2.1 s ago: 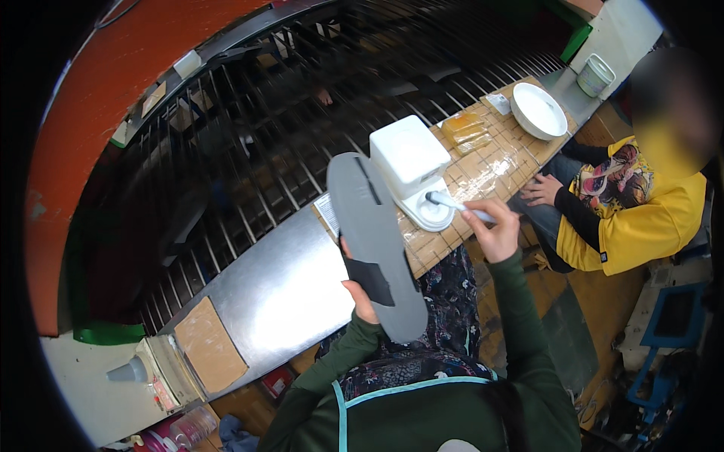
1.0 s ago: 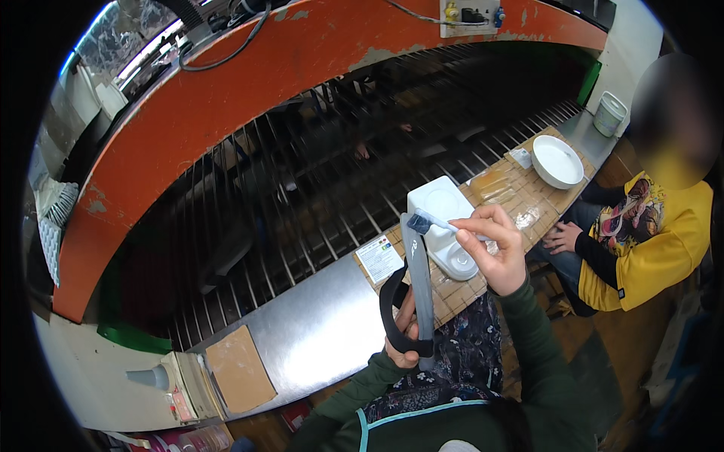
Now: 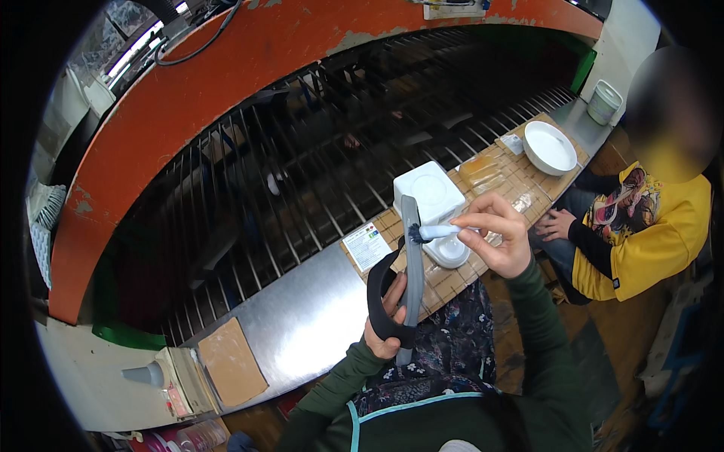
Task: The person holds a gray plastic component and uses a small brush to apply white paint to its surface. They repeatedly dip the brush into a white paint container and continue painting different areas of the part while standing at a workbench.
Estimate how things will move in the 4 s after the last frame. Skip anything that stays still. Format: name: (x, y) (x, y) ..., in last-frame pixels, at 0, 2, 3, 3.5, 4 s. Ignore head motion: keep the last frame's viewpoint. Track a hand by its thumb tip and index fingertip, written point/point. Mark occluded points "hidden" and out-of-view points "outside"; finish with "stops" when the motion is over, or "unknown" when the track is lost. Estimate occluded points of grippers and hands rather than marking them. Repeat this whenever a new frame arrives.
gray sandal with black strap: (407, 282) (398, 277) (396, 268) stops
pale blue toothbrush with dark bristles: (448, 231) (439, 249) (436, 251) (439, 238) (436, 260)
left hand: (395, 345)/(395, 282) (377, 305)/(387, 266) (366, 288)/(381, 243) (372, 285)/(386, 244) (354, 286)/(386, 237)
right hand: (459, 234)/(454, 221) (449, 253)/(445, 239) (446, 253)/(441, 240) (450, 243)/(447, 228) (448, 254)/(443, 240)

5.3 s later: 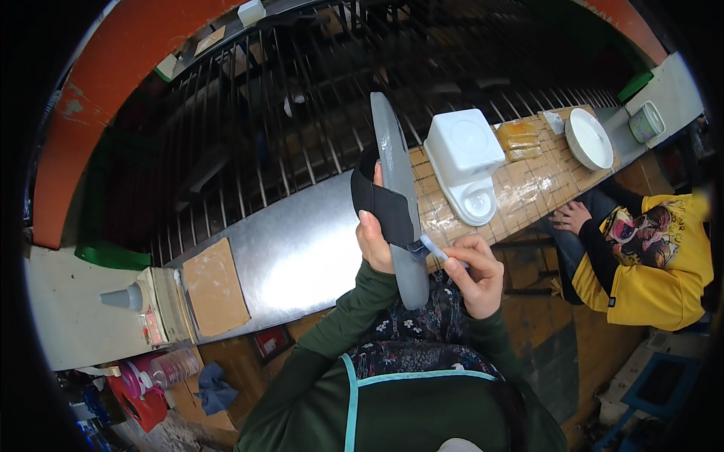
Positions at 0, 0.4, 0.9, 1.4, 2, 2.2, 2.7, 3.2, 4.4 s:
gray sandal with black strap: (397, 203) (402, 207) (409, 209) (406, 206) (400, 196) (406, 199) (405, 220) (383, 200) (389, 202)
pale blue toothbrush with dark bristles: (439, 253) (442, 234) (455, 207) (450, 227) (444, 243) (454, 235) (447, 236) (465, 264) (449, 244)
left hand: (358, 209)/(373, 165) (376, 217)/(385, 175) (383, 222)/(397, 182) (378, 216)/(390, 173) (372, 202)/(385, 162) (377, 212)/(392, 172) (422, 279)/(389, 185) (417, 273)/(362, 165) (411, 279)/(382, 170)
right hand: (444, 262)/(442, 249) (447, 243)/(448, 228) (460, 220)/(466, 203) (457, 236)/(459, 218) (453, 251)/(454, 235) (458, 242)/(458, 227) (451, 249)/(447, 237) (473, 272)/(471, 260) (463, 251)/(463, 238)

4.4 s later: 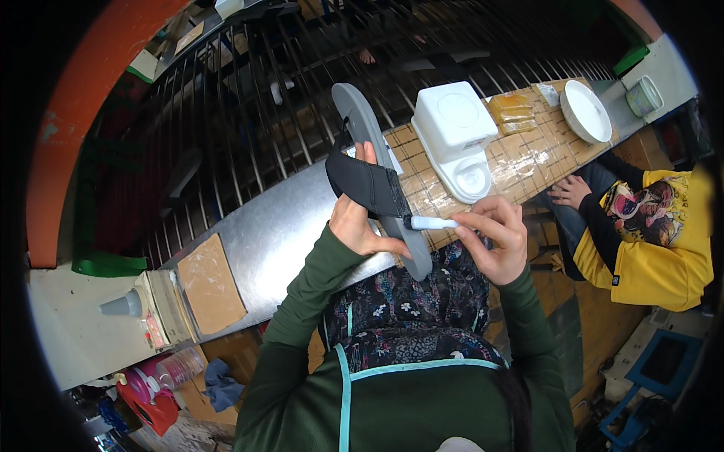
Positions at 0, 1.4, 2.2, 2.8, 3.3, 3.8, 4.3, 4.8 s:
gray sandal with black strap: (379, 183) (386, 184) (376, 172) (369, 157) (382, 155) (384, 167) (415, 214) (425, 228)
pale blue toothbrush with dark bristles: (445, 224) (448, 215) (444, 226) (447, 212) (449, 189) (438, 175) (426, 182) (430, 185)
left hand: (407, 262)/(369, 150) (401, 275)/(378, 146) (389, 259)/(362, 127) (390, 215)/(334, 107) (382, 163)/(359, 111) (369, 156)/(398, 147) (361, 181)/(427, 187) (369, 186)/(436, 202)
right hand: (460, 230)/(459, 216) (461, 222)/(459, 205) (458, 230)/(456, 213) (458, 219)/(457, 201) (460, 197)/(456, 175) (454, 178)/(445, 159) (444, 182)/(434, 163) (453, 185)/(441, 170)

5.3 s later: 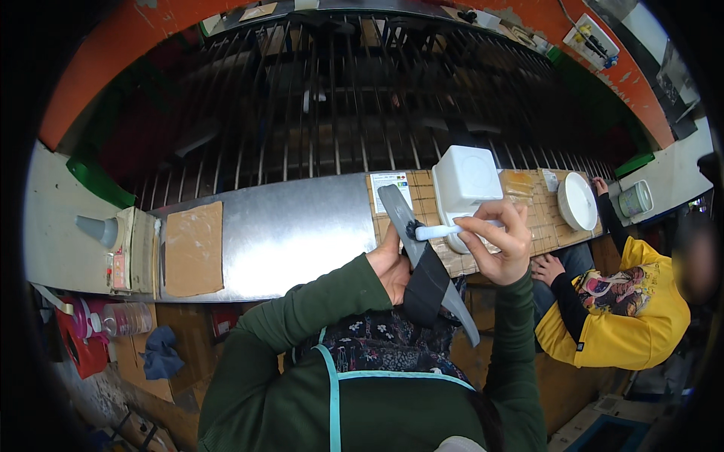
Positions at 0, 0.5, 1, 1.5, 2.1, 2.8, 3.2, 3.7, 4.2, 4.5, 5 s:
gray sandal with black strap: (427, 268) (426, 270) (425, 271) (427, 274) (419, 271) (405, 205) (369, 180) (373, 213) (387, 218) (404, 199) (411, 199)
pale blue toothbrush with dark bristles: (450, 231) (454, 242) (456, 251) (436, 214) (454, 206) (487, 287) (476, 261) (490, 250) (475, 261) (472, 234) (449, 214)
left hand: (394, 206)/(437, 245) (393, 208)/(437, 256) (391, 205)/(437, 257) (421, 236)/(442, 235) (407, 229)/(432, 226) (318, 180)/(380, 180) (353, 191)/(344, 177) (351, 219)/(350, 196) (375, 225)/(368, 214) (397, 215)/(388, 202) (402, 231)/(394, 210)
right hand: (461, 235)/(461, 218) (466, 245)/(465, 232) (469, 254)/(466, 241) (446, 223)/(446, 207) (463, 220)/(467, 201) (470, 282)/(486, 250) (474, 269)/(479, 262) (492, 253)/(493, 250) (479, 260)/(475, 258) (478, 245)/(483, 235) (455, 226)/(458, 213)

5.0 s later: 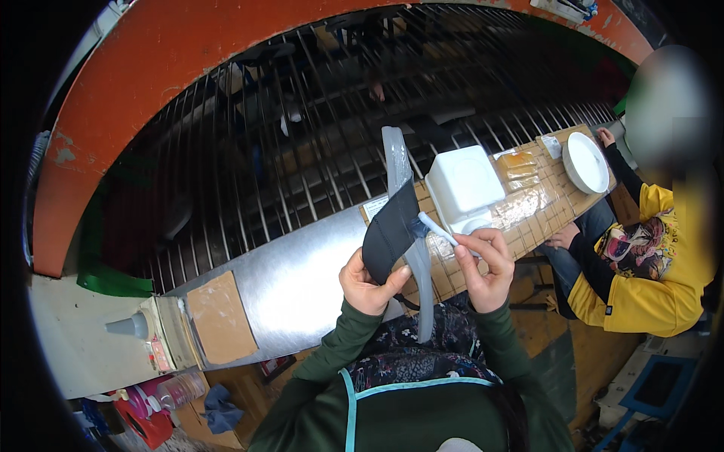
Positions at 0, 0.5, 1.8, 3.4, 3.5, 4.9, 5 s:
gray sandal with black strap: (405, 232) (409, 229) (410, 224) (409, 220) (409, 215) (385, 196) (386, 202)
pale blue toothbrush with dark bristles: (448, 237) (462, 201) (464, 221) (467, 234) (467, 229) (442, 259) (441, 275)
left hand: (404, 268)/(391, 246) (404, 272)/(391, 251) (400, 266)/(386, 234) (395, 259)/(381, 228) (395, 258)/(382, 226) (378, 222)/(361, 203) (374, 223)/(357, 200)
right hand: (457, 248)/(457, 235) (470, 213)/(474, 196) (479, 229)/(479, 210) (484, 236)/(485, 219) (484, 234)/(486, 217) (456, 264)/(456, 248) (455, 264)/(454, 250)

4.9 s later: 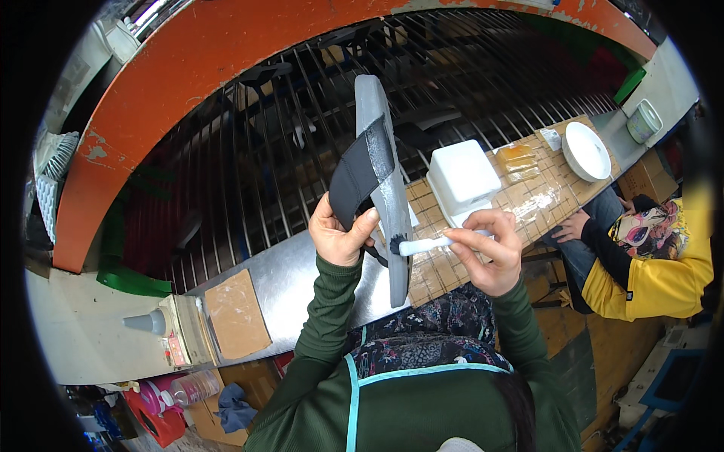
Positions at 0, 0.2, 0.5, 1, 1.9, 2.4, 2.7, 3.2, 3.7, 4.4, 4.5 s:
gray sandal with black strap: (379, 186) (381, 192) (389, 198) (392, 190) (413, 201) (377, 201) (372, 206) (386, 211) (364, 196) (375, 196) (377, 195)
pale blue toothbrush with dark bristles: (437, 243) (437, 258) (439, 233) (466, 212) (481, 195) (454, 233) (456, 233) (446, 226) (451, 248) (446, 224) (445, 219)
left hand: (373, 210)/(358, 194) (370, 211)/(356, 192) (382, 225)/(358, 182) (401, 223)/(370, 196) (420, 255)/(396, 233) (391, 231)/(351, 201) (383, 228)/(346, 203) (386, 230)/(363, 198) (381, 219)/(344, 200) (396, 227)/(359, 212) (399, 230)/(363, 211)
right hand: (451, 248)/(449, 231) (451, 248)/(447, 233) (446, 239)/(440, 226) (466, 227)/(459, 229) (439, 224)/(470, 214) (426, 273)/(443, 255) (431, 279)/(445, 253) (453, 240)/(458, 228) (457, 257)/(454, 252) (453, 234)/(454, 219) (455, 230)/(454, 213)

